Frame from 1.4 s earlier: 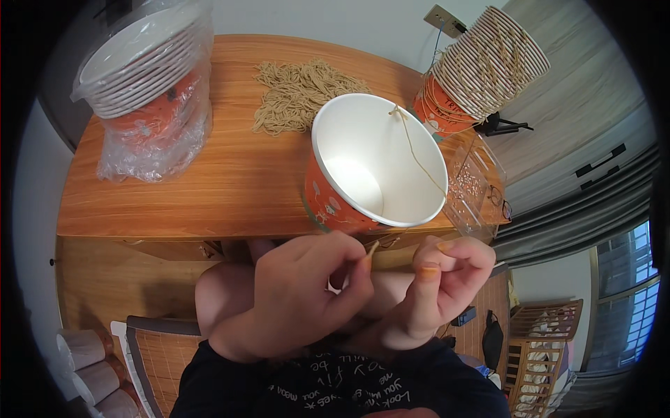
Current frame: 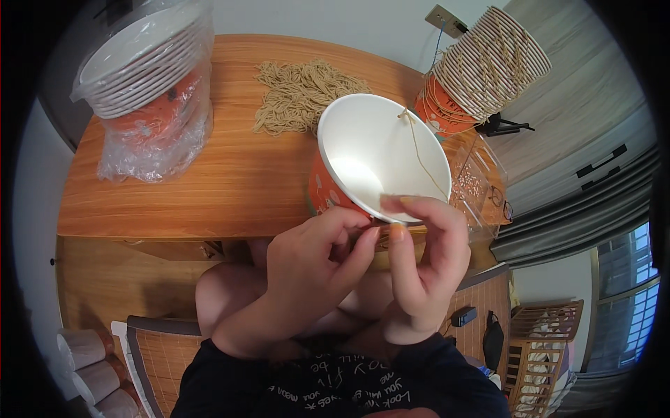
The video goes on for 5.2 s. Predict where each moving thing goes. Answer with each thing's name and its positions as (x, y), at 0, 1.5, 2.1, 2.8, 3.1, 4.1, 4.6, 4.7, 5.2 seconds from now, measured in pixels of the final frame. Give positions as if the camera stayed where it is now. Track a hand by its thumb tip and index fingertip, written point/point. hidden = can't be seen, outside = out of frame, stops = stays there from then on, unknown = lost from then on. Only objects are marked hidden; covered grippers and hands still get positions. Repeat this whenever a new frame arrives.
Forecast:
orange paper bucket: (379, 164) (369, 139) (370, 137) (372, 133) (371, 134) (376, 150) (375, 146) (376, 147) (371, 144)
twine handle string: (423, 167) (422, 151) (414, 181) (406, 187) (413, 200) (433, 185) (430, 179) (432, 180) (424, 168)
left hand: (369, 233)/(361, 232) (342, 221)/(342, 211) (338, 196)/(339, 185) (342, 191)/(344, 182) (349, 198)/(350, 190) (392, 238)/(395, 223) (386, 235)/(392, 217) (388, 236)/(394, 225) (372, 219)/(374, 207)
right hand: (388, 230)/(401, 204) (347, 231)/(363, 204) (365, 220)/(381, 203) (362, 210)/(374, 209) (370, 234)/(386, 235) (391, 246)/(404, 241) (379, 248)/(390, 242) (380, 246)/(392, 239) (379, 227)/(389, 216)

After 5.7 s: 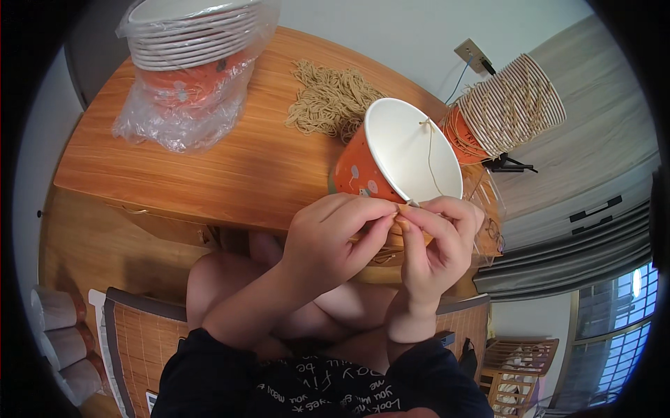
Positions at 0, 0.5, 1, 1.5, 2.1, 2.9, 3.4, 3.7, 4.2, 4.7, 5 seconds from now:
twine handle string: (433, 178) (435, 181) (434, 181) (437, 187) (437, 188) (439, 191) (441, 196) (441, 197) (443, 197) (445, 196) (448, 200)
left hand: (386, 219)/(388, 208) (386, 220)/(384, 212) (385, 219)/(383, 210) (385, 225)/(387, 214) (387, 224)/(388, 213) (390, 225)/(389, 220) (393, 233)/(397, 229) (393, 231)/(393, 221) (389, 227)/(389, 220) (388, 232)/(384, 226) (383, 231)/(381, 227)
right hand: (398, 222)/(404, 209) (401, 221)/(415, 213) (398, 223)/(417, 215) (393, 223)/(427, 216) (400, 219)/(444, 227) (400, 226)/(448, 233) (404, 238)/(443, 255) (401, 236)/(435, 243) (395, 235)/(429, 237) (389, 236)/(423, 232) (388, 236)/(423, 232)

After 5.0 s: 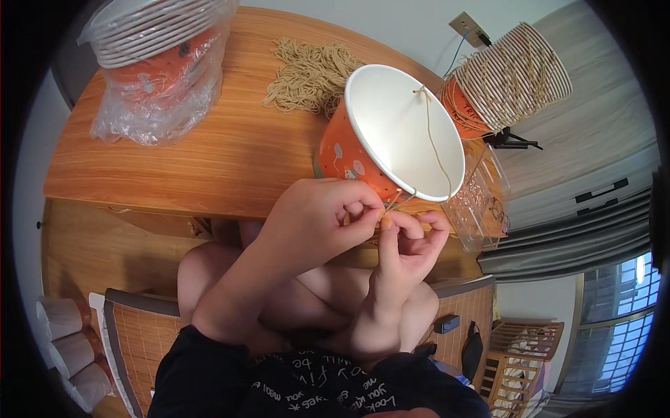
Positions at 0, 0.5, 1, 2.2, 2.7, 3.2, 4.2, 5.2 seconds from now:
orange paper bucket: (394, 137) (388, 135) (388, 134) (428, 148) (425, 141) (461, 179) (616, 100) (548, 60)
twine handle string: (447, 178) (445, 177) (442, 179) (405, 216) (406, 183) (472, 176) (585, 82) hidden
left hand: (374, 214)/(371, 210) (388, 224)/(386, 224) (383, 215)/(385, 219) (368, 186)/(364, 200) (363, 192)/(377, 149) (399, 238)/(410, 229) (592, 61)/(598, 64) (539, 38)/(511, 32)
right hand: (380, 220)/(420, 214) (383, 234)/(425, 226) (376, 242)/(425, 233) (389, 264)/(413, 264) (386, 257)/(394, 238) (457, 223)/(466, 191) (463, 268)/(480, 214) (456, 262)/(472, 220)

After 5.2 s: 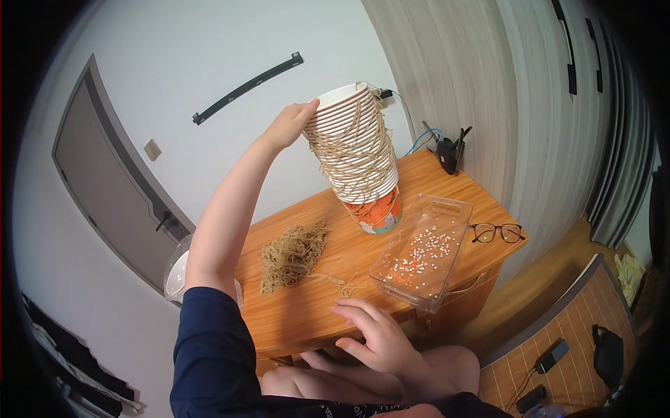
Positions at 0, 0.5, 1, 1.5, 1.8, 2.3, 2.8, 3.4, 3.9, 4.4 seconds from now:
short stack of orange paper buckets: (184, 276) (184, 276) (197, 285) (199, 284) (195, 283) (181, 271) (238, 303) (195, 276) (196, 299) (200, 300)
clear plastic bag: (182, 274) (182, 274) (204, 294) (206, 293) (204, 295) (194, 284) (257, 320) (299, 310) (289, 303) (285, 300)
left hand: (317, 101)/(321, 116) (254, 198)/(248, 176) (171, 277)/(173, 272) (190, 297)/(184, 290) (200, 298)/(189, 282) (183, 294)/(168, 280) (241, 351)/(228, 336) (197, 336)/(161, 322) (200, 318)/(183, 297) (214, 272)/(190, 244)
right hand: (339, 342)/(336, 309) (344, 335)/(346, 310) (365, 310)/(369, 304) (366, 308)/(369, 301) (365, 310)/(368, 303) (354, 317)/(358, 305) (315, 374)/(339, 310) (348, 319)/(358, 279) (337, 342)/(364, 277) (345, 357)/(383, 274)

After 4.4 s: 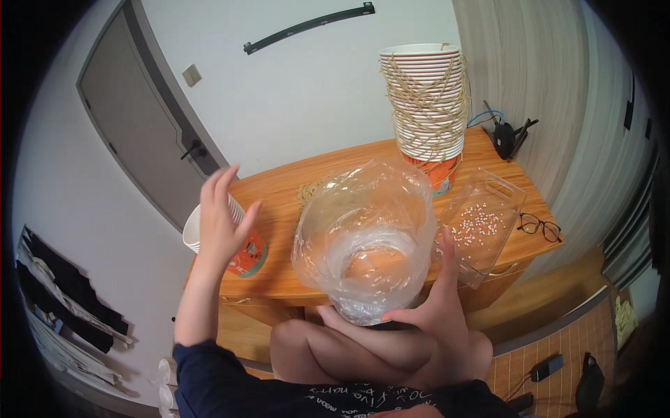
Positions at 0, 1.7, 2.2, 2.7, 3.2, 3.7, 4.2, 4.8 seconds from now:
orange paper bucket: (420, 51) (442, 67) (427, 55) (408, 41) (381, 24) (386, 103) (392, 102) (327, 93)
clear plastic bag: (364, 240) (313, 289) (313, 289) (313, 289) (313, 289) (313, 289) (373, 279) (320, 229)
tall stack of buckets with twine handles: (426, 115) (437, 112) (328, 46) (339, 115) (361, 146) (381, 186) (397, 185) (343, 175)
left hand: (256, 202)/(236, 165) (388, 112)/(392, 95) unknown
right hand: (385, 318)/(450, 235) (424, 161)/(463, 112) outside (310, 117)/(365, 89) (374, 228)/(410, 150) (395, 255)/(424, 186) (413, 288)/(456, 252) (396, 186)/(410, 154)

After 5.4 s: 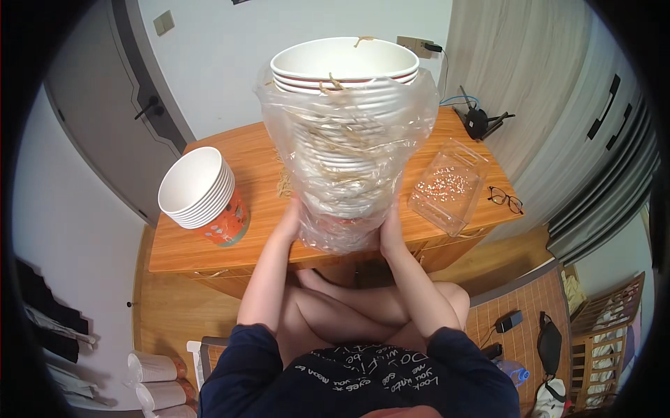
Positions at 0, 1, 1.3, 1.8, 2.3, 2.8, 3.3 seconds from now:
clear plastic bag: (345, 162) (346, 124) (345, 124) (338, 125) (361, 117) (356, 145) (346, 200)
left hand: (295, 186)/(308, 178) (246, 163)/(270, 122) (288, 179)/(306, 177) (286, 184)/(306, 178) (266, 166)/(269, 133) (313, 169)/(292, 127) (334, 221)/(319, 182)
right hand: (397, 193)/(381, 182) (438, 112)/(408, 100) (386, 198)/(374, 186) (389, 166)/(388, 153) (419, 145)/(411, 134) (414, 150)/(413, 126) (400, 183)/(389, 173)

